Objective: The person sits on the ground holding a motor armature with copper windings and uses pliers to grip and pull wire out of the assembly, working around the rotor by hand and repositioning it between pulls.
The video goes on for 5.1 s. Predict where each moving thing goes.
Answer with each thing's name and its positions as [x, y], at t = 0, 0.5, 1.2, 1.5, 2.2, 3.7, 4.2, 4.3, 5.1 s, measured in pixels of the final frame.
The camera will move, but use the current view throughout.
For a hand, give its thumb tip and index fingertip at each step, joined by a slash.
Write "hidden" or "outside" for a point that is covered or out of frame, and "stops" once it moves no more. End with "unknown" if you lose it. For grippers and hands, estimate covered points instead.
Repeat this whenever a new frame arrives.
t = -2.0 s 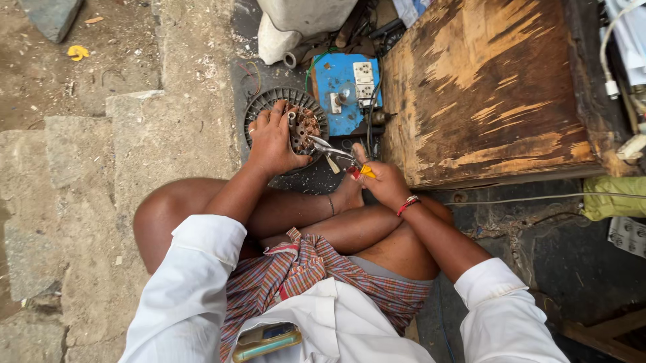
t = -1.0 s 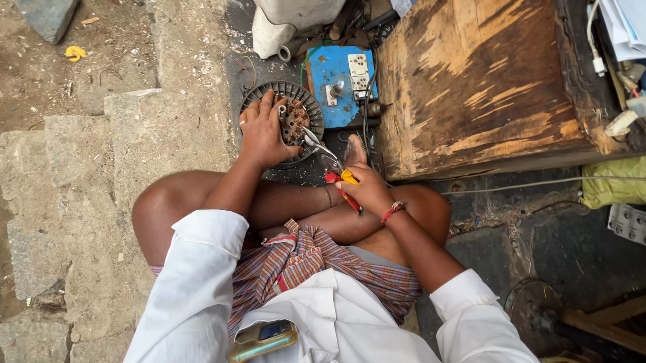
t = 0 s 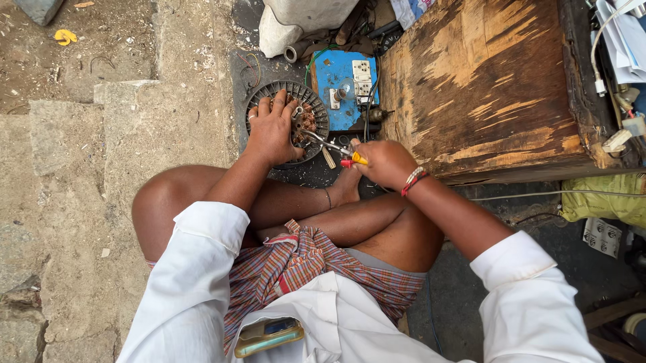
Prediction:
pliers with red and yellow handles: [341, 150] [337, 154] [333, 160] [329, 160] [337, 156] [334, 154] [336, 150] [337, 150] [337, 177]
motor armature with copper windings: [295, 121] [294, 120] [292, 118] [292, 119] [293, 120] [293, 117] [292, 114] [293, 115] [283, 152]
left hand: [297, 157]/[291, 100] [300, 154]/[290, 100] [299, 151]/[285, 98] [300, 152]/[288, 97] [301, 152]/[289, 98] [304, 150]/[286, 97] [308, 144]/[284, 92] [310, 146]/[286, 93] [288, 129]/[285, 116]
right hand: [355, 165]/[354, 147] [347, 173]/[350, 161] [335, 181]/[338, 173] [339, 181]/[341, 168] [350, 176]/[349, 158] [340, 168]/[352, 167] [340, 162]/[352, 159] [340, 163]/[353, 160] [345, 193]/[363, 190]

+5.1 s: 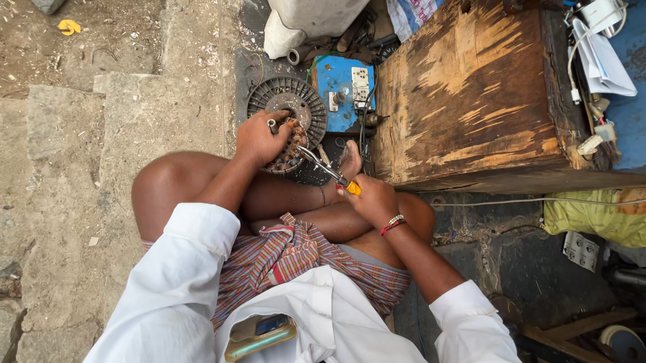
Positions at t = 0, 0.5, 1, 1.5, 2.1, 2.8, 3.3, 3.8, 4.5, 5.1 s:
pliers with red and yellow handles: [332, 174] [329, 176] [327, 150] [352, 152] [353, 181] [341, 190] [337, 195] [335, 195] [328, 185] [347, 169]
motor armature with copper windings: [282, 147] [277, 145] [289, 142] [276, 132] [293, 139] [294, 135] stops
left hand: [287, 125]/[285, 113] [285, 128]/[282, 117] [269, 110]/[288, 116] [271, 108]/[265, 100] [305, 132]/[303, 112] [297, 148]/[285, 134] [309, 159]/[305, 153] [307, 157]/[304, 151] [308, 157]/[305, 148] [291, 159]/[283, 131]
right hand: [339, 191]/[356, 188] [330, 194]/[348, 196] [316, 161]/[332, 158] [347, 176]/[354, 184] [354, 201]/[358, 203] [345, 211]/[353, 211] [339, 215]/[347, 219] [336, 211]/[343, 211] [329, 200]/[337, 200] [341, 182]/[339, 185]

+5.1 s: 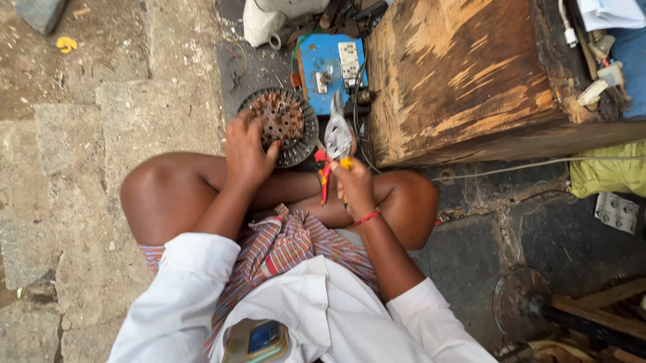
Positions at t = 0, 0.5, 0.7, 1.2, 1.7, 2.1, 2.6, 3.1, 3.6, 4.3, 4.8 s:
pliers with red and yellow handles: [337, 151] [331, 174] [329, 172] [332, 170] [331, 169] [331, 168] [330, 168] [327, 167] [325, 167] [327, 157] [325, 152]
left hand: [277, 146]/[264, 118] [279, 154]/[255, 103] [284, 152]/[255, 105] [285, 153]/[257, 104] [285, 154]/[257, 102] [285, 153]/[257, 103] [286, 153]/[258, 103] [280, 134]/[254, 90] [294, 109]/[288, 96] [292, 101]/[281, 97] [289, 98]/[276, 93]
right hand: [332, 165]/[331, 168] [337, 194]/[345, 191] [336, 191]/[345, 183] [339, 189]/[349, 184] [337, 188]/[347, 182] [337, 188]/[349, 183] [335, 188]/[345, 182] [331, 186]/[338, 176] [330, 186]/[337, 178] [329, 174]/[342, 171] [327, 170]/[340, 166]

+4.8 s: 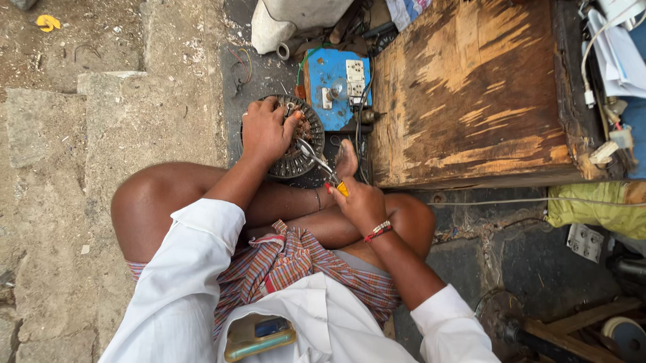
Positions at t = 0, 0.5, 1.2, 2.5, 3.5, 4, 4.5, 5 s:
pliers with red and yellow handles: [329, 172] [332, 166] [318, 174] [330, 169] [331, 165] [336, 157] [332, 160] [325, 165]
left hand: [298, 115]/[284, 108] [300, 114]/[286, 108] [291, 114]/[281, 109] [297, 111]/[285, 103] [302, 114]/[290, 101] [297, 107]/[285, 99] [295, 102]/[284, 98] [294, 97]/[280, 99]
right hand: [330, 191]/[343, 188] [337, 185]/[350, 176] [320, 191]/[324, 191] [342, 191]/[340, 173] [350, 187]/[340, 163] [348, 176]/[356, 158] [334, 176]/[353, 178] [321, 182]/[341, 190]

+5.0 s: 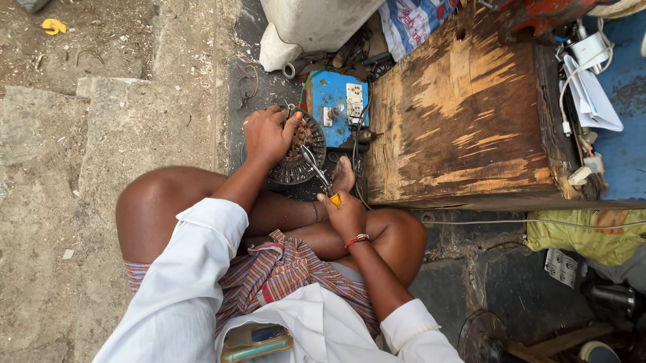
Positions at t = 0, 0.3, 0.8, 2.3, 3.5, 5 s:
pliers with red and yellow handles: [323, 179] [321, 177] [317, 173] [317, 200] [306, 189] [328, 182]
motor armature with copper windings: [286, 136] [286, 134] [287, 131] [268, 166] [258, 159] [289, 139]
left hand: [300, 113]/[285, 114] [299, 108]/[286, 114] [299, 99]/[285, 110] [279, 146]/[269, 139] [267, 135]/[259, 133] [302, 136]/[289, 108]
right hand: [318, 196]/[337, 205] [315, 195]/[331, 206] [309, 190]/[321, 201] [316, 223]/[334, 228] [302, 213]/[316, 223] [327, 197]/[340, 203]

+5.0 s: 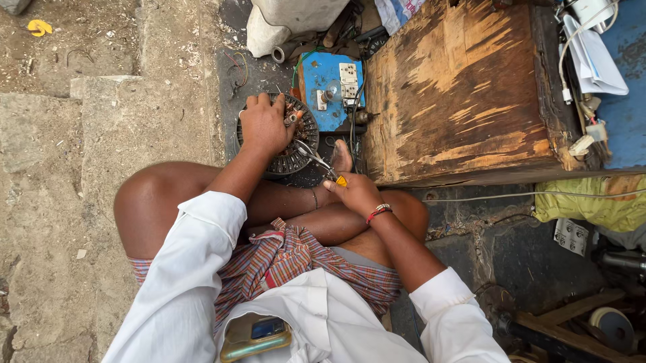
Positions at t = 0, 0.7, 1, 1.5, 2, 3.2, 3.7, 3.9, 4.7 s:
pliers with red and yellow handles: [326, 167] [330, 159] [329, 151] [322, 131] hidden [334, 163] [334, 154] stops
right hand: [326, 183]/[340, 188] [331, 174]/[347, 168] [337, 168]/[356, 163] [341, 143]/[355, 133] [322, 117]/[318, 101] [343, 188]/[345, 183] [357, 167]/[359, 158] [355, 162]/[359, 154] [350, 167]/[358, 153]

